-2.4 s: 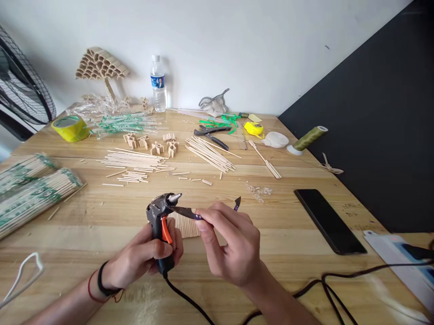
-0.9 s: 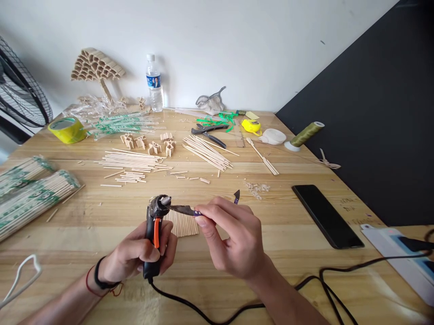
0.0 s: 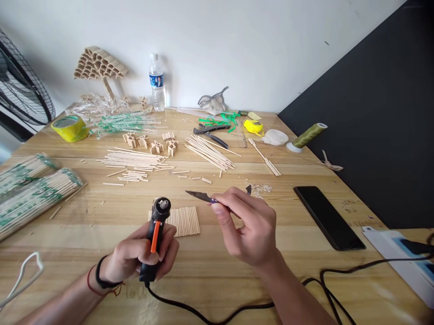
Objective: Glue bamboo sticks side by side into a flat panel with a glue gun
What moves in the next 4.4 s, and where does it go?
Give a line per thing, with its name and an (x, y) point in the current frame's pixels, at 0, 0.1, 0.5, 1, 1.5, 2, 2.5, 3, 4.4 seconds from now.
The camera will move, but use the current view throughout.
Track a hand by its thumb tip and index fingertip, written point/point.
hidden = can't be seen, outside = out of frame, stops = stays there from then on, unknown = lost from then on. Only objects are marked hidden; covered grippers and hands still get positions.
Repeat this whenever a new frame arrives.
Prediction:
black glue gun with orange trigger: (155, 233) (155, 234) (158, 234) (158, 229) (167, 228) (165, 224) (162, 216) stops
purple double-bladed knife: (222, 202) (216, 209) (215, 212) (208, 214) (202, 215) (202, 213) (211, 207) (210, 205) (216, 202)
left hand: (156, 265)/(158, 258) (157, 262)/(157, 256) (162, 261)/(159, 256) (174, 264)/(166, 265) (188, 249)/(166, 267) (183, 244)/(167, 263) (180, 227)/(161, 254) (180, 230)/(160, 257) (182, 226)/(161, 257)
right hand: (216, 205)/(207, 208) (213, 210)/(205, 213) (209, 215)/(201, 217) (201, 220)/(194, 221) (189, 221)/(185, 224) (191, 220)/(188, 224) (194, 215)/(193, 219) (194, 211)/(192, 217) (200, 204)/(195, 206)

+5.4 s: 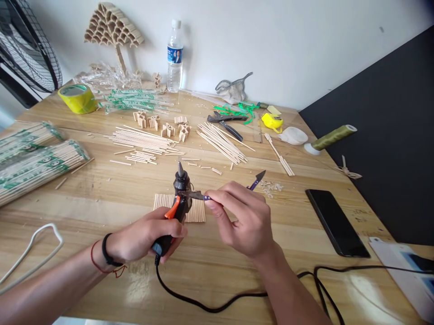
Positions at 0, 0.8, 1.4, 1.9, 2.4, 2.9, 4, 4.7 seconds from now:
black glue gun with orange trigger: (179, 208) (183, 220) (188, 226) (186, 221) (186, 219) (186, 217) (184, 214) (187, 218)
left hand: (186, 229)/(167, 250) (180, 254)/(175, 247) (175, 261)/(172, 253) (185, 250)/(176, 247) (185, 249)/(176, 245) (180, 248)/(173, 242) (183, 242)/(175, 241) (186, 245)/(173, 246)
right hand: (212, 198)/(206, 202) (209, 201)/(202, 203) (218, 193)/(210, 196) (213, 206)/(206, 209) (210, 206)/(205, 211) (209, 203)/(205, 210) (209, 200)/(203, 204) (214, 198)/(207, 202)

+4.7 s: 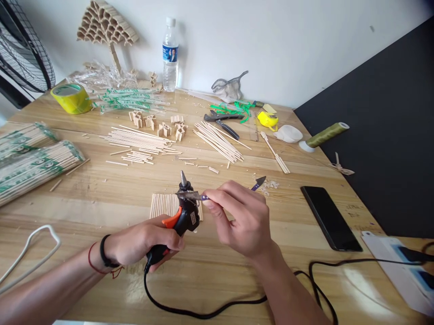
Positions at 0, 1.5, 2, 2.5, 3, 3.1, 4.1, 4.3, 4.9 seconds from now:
black glue gun with orange trigger: (184, 218) (180, 201) (182, 195) (189, 210) (190, 213) (189, 211) (194, 220) stops
purple double-bladed knife: (223, 196) (238, 185) (249, 191) (239, 200) (239, 202) (241, 201) (242, 203) (241, 200) (244, 199)
left hand: (183, 244)/(171, 245) (191, 215)/(170, 235) (183, 204)/(174, 211) (184, 211)/(184, 225) (189, 216)/(194, 222) (188, 214)/(194, 222) (188, 225)/(193, 232) (187, 223)/(194, 231) unknown
right hand: (210, 197)/(204, 201) (222, 184)/(222, 185) (232, 187)/(229, 189) (222, 203)/(216, 210) (226, 205)/(222, 215) (229, 203)/(222, 210) (233, 203)/(226, 212) (226, 202)/(222, 210) (232, 199)/(227, 209)

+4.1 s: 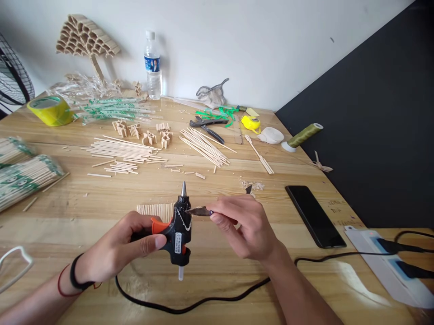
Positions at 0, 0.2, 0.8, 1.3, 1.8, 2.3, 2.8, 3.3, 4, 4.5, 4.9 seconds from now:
black glue gun with orange trigger: (176, 233) (176, 233) (176, 232) (176, 230) (174, 227) (175, 225) (177, 229) (175, 225) (176, 228) (176, 223) (168, 217)
purple double-bladed knife: (222, 211) (221, 208) (224, 207) (225, 204) (226, 204) (227, 207) (230, 204) (224, 207) (226, 205) (235, 201) (220, 212)
right hand: (212, 213)/(207, 222) (207, 211)/(204, 219) (212, 208)/(209, 218) (213, 206)/(212, 218) (213, 205)/(211, 216) (210, 209)/(208, 218) (210, 206)/(208, 212) (207, 209)/(205, 215) (208, 207)/(206, 213) (218, 196)/(214, 202) (209, 212)/(204, 219)

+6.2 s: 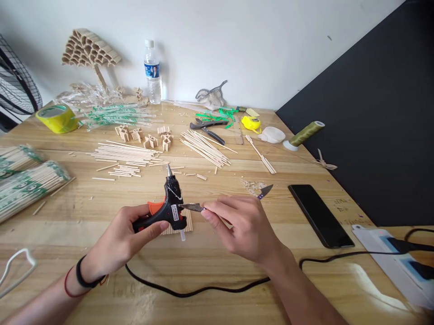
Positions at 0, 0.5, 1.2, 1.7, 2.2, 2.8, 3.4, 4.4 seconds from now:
black glue gun with orange trigger: (170, 210) (173, 209) (176, 229) (175, 231) (187, 249) (200, 271) stops
purple double-bladed knife: (225, 206) (229, 204) (225, 210) (228, 212) (248, 184) (249, 184) (248, 181) (213, 211)
short bamboo stick piece: (201, 177) (201, 177) (201, 177) (201, 177) (201, 177) (201, 177) (202, 172) (185, 205)
left hand: (170, 220)/(176, 215) (170, 224)/(179, 214) (180, 252)/(183, 242) (174, 244)/(180, 242) unknown
right hand: (206, 210)/(204, 217) (205, 203)/(202, 207) (210, 206)/(210, 218) (213, 209)/(221, 226) (233, 175)/(228, 177) (232, 169)/(228, 176) (235, 168)/(228, 174) (198, 208)/(196, 217)

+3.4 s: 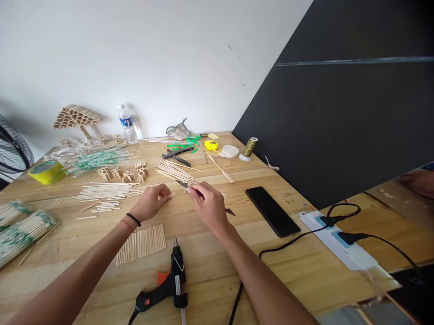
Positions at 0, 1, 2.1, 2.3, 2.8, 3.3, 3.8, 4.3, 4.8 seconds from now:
purple double-bladed knife: (201, 196) (174, 225) (176, 227) (177, 227) (179, 227) (186, 218) (178, 211) (174, 215) (176, 213)
short bamboo stick piece: (172, 195) (151, 224) (150, 225) (150, 225) (149, 226) (142, 225) (145, 223) (147, 224) (136, 218)
left hand: (171, 197)/(169, 198) (150, 231)/(150, 229) (147, 230)/(147, 229) (148, 230)/(147, 228) (147, 231)/(148, 230) (141, 229)/(141, 227) (147, 229)/(146, 229) (147, 227)/(148, 230) (138, 217)/(137, 215)
right hand: (189, 188)/(188, 193) (162, 225)/(163, 233) (162, 226)/(174, 239) (163, 225)/(173, 238) (163, 226)/(174, 238) (171, 217)/(182, 230) (172, 211)/(161, 209) (172, 216)/(156, 219) (175, 214)/(160, 214)

